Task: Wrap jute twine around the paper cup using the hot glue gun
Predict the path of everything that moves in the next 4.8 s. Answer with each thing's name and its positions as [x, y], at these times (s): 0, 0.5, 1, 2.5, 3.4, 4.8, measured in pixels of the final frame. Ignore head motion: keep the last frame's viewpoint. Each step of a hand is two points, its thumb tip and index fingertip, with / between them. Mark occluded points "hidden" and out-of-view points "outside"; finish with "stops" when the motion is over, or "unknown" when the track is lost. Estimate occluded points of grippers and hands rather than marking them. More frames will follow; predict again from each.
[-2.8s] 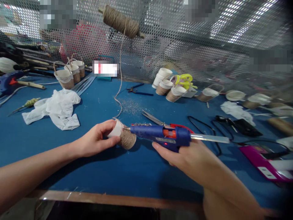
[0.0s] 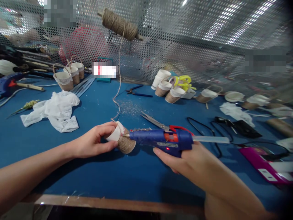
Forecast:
blue hot glue gun: [164, 139] [164, 137] hidden [161, 132] [163, 138] [162, 140]
right hand: [170, 146]/[153, 152] [166, 143]/[159, 158] unknown

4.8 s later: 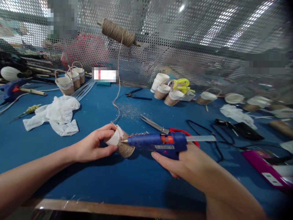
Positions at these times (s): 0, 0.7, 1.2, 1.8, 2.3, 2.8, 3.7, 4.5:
twine-wrapped paper cup: [121, 142] [122, 143] [123, 146] [124, 149] [126, 152] [127, 155] [128, 154] [124, 135]
blue hot glue gun: [160, 143] [155, 128] [157, 109] [155, 116] stops
jute twine strand: [114, 103] [114, 103] [114, 103] [114, 105] [128, 103] [129, 105] [128, 107] [119, 102]
left hand: [117, 147]/[124, 145] [117, 148]/[121, 148] [118, 150]/[123, 151] [118, 156]/[117, 160] [121, 154]/[125, 151] [123, 156]/[126, 155] [121, 159]/[123, 159] [118, 143]/[119, 142]
right hand: [154, 156]/[164, 171] [148, 141]/[165, 155] [155, 110]/[155, 112] [120, 114]/[118, 135] [136, 118]/[135, 121] [135, 121]/[135, 122] [126, 127]/[126, 129] [128, 133]/[122, 125]

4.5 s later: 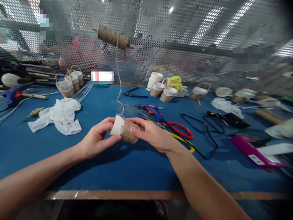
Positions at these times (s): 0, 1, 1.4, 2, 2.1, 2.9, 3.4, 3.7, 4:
twine-wrapped paper cup: [125, 130] [126, 138] [127, 141] [127, 140] [127, 140] [122, 131] [123, 131] stops
jute twine strand: [118, 100] [118, 102] [123, 103] [124, 103] [123, 103] [114, 99] stops
left hand: [120, 137]/[121, 136] [125, 146]/[126, 145] [126, 150]/[127, 148] [126, 148]/[126, 147] [126, 147]/[125, 147] [121, 133]/[123, 131] [120, 135]/[123, 133] stops
right hand: [128, 127]/[122, 121] [126, 124]/[120, 123] [127, 123]/[129, 124] [126, 122]/[129, 125] [127, 121]/[127, 124] [122, 130]/[122, 122] [122, 130]/[122, 121] [136, 114]/[135, 116] [150, 107]/[152, 106]

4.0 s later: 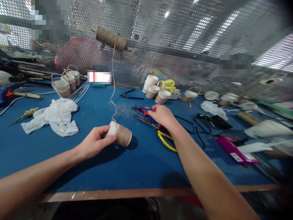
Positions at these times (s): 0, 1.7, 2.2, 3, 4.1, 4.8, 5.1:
blue hot glue gun: [146, 111] [150, 132] [151, 133] [151, 133] [152, 130] stops
right hand: [146, 109]/[147, 108] [143, 143]/[158, 156] [145, 143]/[155, 157] [144, 144]/[153, 155] [143, 140]/[160, 156] [143, 137]/[153, 148] [144, 138]/[154, 147]

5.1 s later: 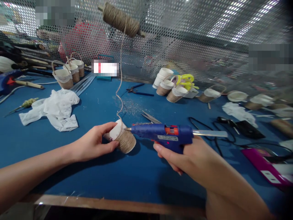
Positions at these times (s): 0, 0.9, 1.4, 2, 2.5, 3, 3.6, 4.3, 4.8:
blue hot glue gun: [165, 134] [165, 135] [165, 139] [165, 136] [163, 131] [160, 120] [156, 106] [160, 111] [160, 111]
jute twine strand: [117, 94] [117, 94] [117, 94] [117, 94] [117, 94] [117, 94] [117, 94] [123, 94] [134, 93]
left hand: [119, 142]/[122, 136] [119, 143]/[123, 136] [120, 143]/[128, 133] [120, 142]/[125, 135] [119, 142]/[122, 136] [119, 143]/[123, 137] [120, 144]/[124, 137] [119, 142]/[122, 137] [121, 141]/[119, 139]
right hand: [152, 143]/[164, 155] [153, 143]/[168, 161] [154, 150]/[169, 167] [154, 145]/[167, 163] [152, 140]/[163, 150] [153, 130]/[157, 134] [154, 106]/[156, 105] [126, 114]/[126, 117] [134, 117]/[139, 124]

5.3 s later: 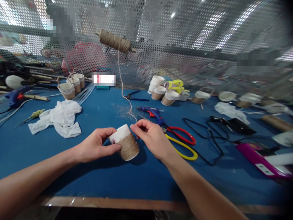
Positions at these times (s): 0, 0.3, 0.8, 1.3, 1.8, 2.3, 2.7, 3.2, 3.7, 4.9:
twine-wrapped paper cup: [125, 143] [127, 144] [123, 135] [122, 133] [125, 128] [130, 121] [133, 118] [143, 105] [157, 108] [143, 113]
jute twine strand: [129, 102] [127, 102] [119, 97] stops
left hand: [121, 146]/[120, 145] [121, 148]/[121, 146] [119, 144]/[122, 136] [109, 118]/[109, 125] [103, 113]/[103, 126] [111, 121]/[107, 132] [119, 141]/[116, 124] outside/[182, 173] outside/[210, 213] outside/[194, 200]
right hand: [130, 124]/[135, 132] [130, 124]/[133, 131] [125, 139]/[122, 126] [121, 141]/[123, 124] [130, 125]/[125, 122] [137, 118]/[129, 116] [140, 115]/[133, 114] [150, 104]/[145, 105] [165, 108]/[159, 107] [152, 112]/[146, 110]

